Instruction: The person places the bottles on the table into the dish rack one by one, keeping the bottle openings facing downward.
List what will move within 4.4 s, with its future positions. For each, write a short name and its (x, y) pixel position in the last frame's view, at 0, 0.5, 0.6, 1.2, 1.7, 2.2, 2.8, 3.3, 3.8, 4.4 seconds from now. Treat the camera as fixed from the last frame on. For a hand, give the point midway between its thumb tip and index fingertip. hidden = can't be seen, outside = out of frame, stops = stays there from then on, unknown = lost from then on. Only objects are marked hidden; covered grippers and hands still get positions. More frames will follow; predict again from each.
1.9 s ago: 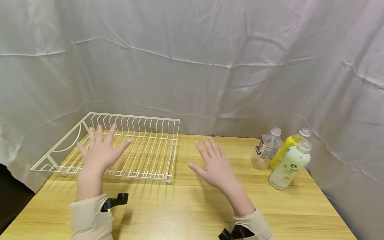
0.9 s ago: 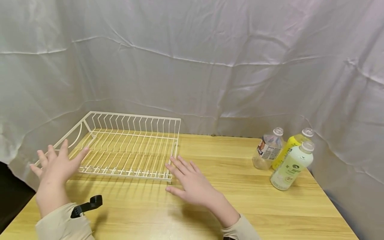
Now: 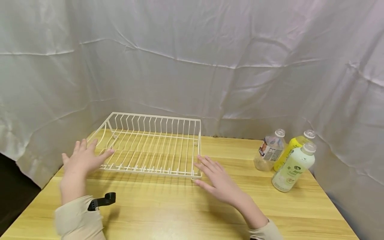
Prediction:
white wire dish rack: (149, 147) (167, 147) (170, 147) (183, 149) (196, 149) stops
left hand: (106, 143) (128, 144) (129, 145) (142, 150) (156, 150) unknown
right hand: (196, 172) (215, 170) (217, 170) (237, 170) (250, 170) (256, 171) (284, 180) (293, 187) (292, 187) (286, 185)

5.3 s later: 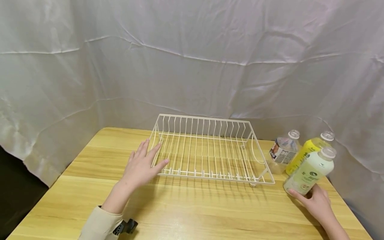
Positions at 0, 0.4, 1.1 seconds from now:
pale green plastic bottle: (310, 173) (311, 171) (297, 155)
right hand: (296, 185) (299, 182) (299, 168)

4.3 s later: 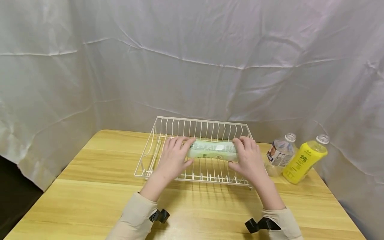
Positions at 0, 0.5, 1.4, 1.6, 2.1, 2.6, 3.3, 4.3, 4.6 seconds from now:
pale green plastic bottle: (211, 149) (210, 150) (212, 145) (213, 144) (216, 146) (218, 147) (222, 143) (213, 140) (203, 137)
left hand: (195, 149) (193, 148) (195, 148) (195, 148) (197, 149) (199, 148) (179, 139) unknown
right hand: (233, 152) (231, 152) (233, 144) (236, 138) (243, 137) (245, 139) (249, 138) (235, 134) (218, 129)

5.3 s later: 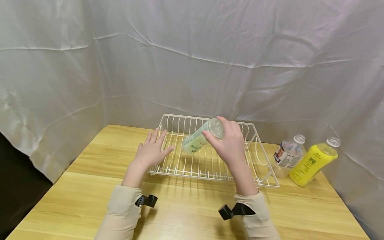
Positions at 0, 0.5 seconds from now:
pale green plastic bottle: (202, 137) (194, 134)
right hand: (211, 125) (200, 116)

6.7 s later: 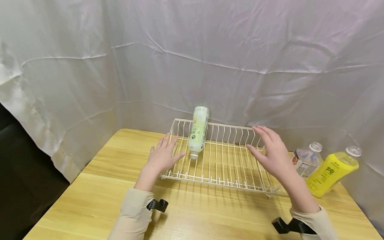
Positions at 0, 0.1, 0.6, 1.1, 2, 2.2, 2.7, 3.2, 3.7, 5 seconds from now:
clear plastic bottle with printed label: (302, 165) (302, 165) (302, 165) (302, 165) (302, 165) (301, 164) (299, 163) (296, 162) (298, 157) (268, 163)
right hand: (251, 137) (259, 141) (291, 161) (306, 173) (299, 180) (298, 178) (299, 172) (296, 168) (300, 164) (279, 166)

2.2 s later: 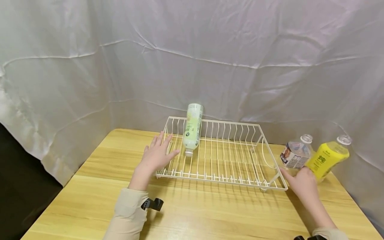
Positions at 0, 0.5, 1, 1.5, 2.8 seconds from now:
clear plastic bottle with printed label: (294, 157) (293, 157) (290, 155) (291, 151) (262, 157)
right hand: (292, 172) (292, 165) (290, 162) (293, 157) (273, 160)

